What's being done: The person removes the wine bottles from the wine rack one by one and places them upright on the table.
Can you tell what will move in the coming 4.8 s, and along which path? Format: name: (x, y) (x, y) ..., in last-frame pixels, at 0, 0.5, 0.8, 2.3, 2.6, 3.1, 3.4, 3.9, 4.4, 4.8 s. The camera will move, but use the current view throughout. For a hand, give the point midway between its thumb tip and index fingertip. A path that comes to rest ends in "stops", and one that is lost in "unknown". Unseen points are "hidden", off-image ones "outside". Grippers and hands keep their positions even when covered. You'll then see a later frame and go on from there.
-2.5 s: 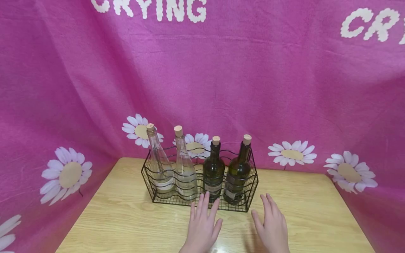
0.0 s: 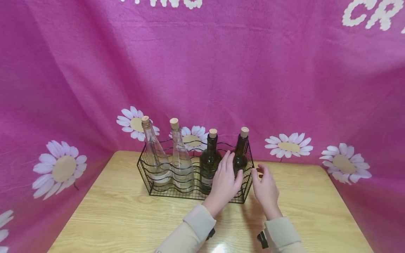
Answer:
left hand: (238, 160) (238, 150) (240, 147) (242, 147) stops

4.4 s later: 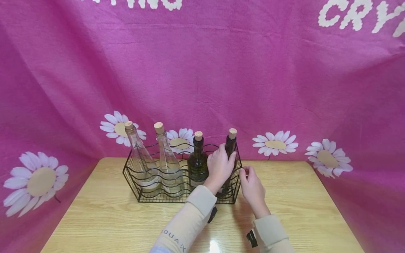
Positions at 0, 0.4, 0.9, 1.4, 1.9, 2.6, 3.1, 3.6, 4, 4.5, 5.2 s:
dark green wine bottle with cork: (227, 168) (227, 167) (227, 165) (227, 163) (227, 161) (226, 160) (228, 159) (227, 158) (226, 157) (226, 154) (226, 153)
left hand: (231, 147) (232, 146) (232, 143) (233, 141) (233, 139) (232, 136) (233, 135) (232, 134) (232, 133) (230, 130) (231, 128)

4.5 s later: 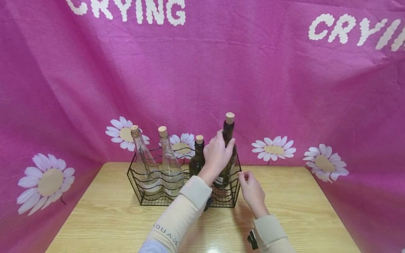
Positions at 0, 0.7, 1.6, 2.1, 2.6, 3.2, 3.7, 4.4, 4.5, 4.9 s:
dark green wine bottle with cork: (225, 157) (226, 155) (225, 151) (226, 148) (225, 146) (227, 142) (228, 140) stops
left hand: (230, 134) (231, 132) (230, 127) (230, 124) (230, 122) (232, 118) (232, 114) (232, 110) stops

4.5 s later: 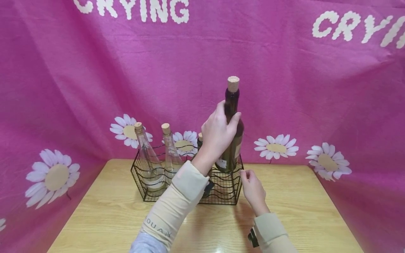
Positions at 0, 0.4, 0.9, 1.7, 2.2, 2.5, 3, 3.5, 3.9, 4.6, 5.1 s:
dark green wine bottle with cork: (230, 135) (229, 136) (228, 141) (231, 152) (235, 161) (238, 171) (241, 184) (247, 194) (249, 198) (253, 203) (254, 206)
left hand: (234, 108) (234, 108) (234, 113) (239, 124) (243, 134) (248, 145) (253, 161) (259, 172) (263, 178) (264, 186) (259, 185)
right hand: (243, 169) (243, 169) (243, 169) (244, 168) (253, 161) (256, 160) (252, 171) (247, 180) (250, 183) (256, 188) (256, 190)

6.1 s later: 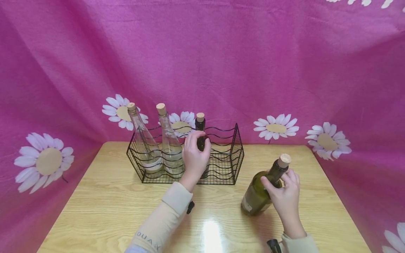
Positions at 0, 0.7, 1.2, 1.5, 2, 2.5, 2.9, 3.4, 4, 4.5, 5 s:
dark green wine bottle with cork: (262, 190) (273, 191) (288, 191) (293, 192) (299, 194) (314, 195) (324, 199) (332, 201) (335, 202) stops
left hand: (208, 136) (202, 122) (202, 123) (203, 123) (203, 124) (205, 127) stops
right hand: (265, 173) (278, 173) (292, 174) (299, 174) (305, 176) (322, 178) (334, 182) (341, 185) (343, 184) (351, 182) (382, 180)

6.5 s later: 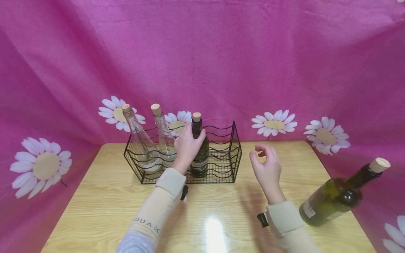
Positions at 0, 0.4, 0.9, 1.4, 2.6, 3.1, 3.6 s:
right hand: (254, 149) (245, 141) (241, 143) stops

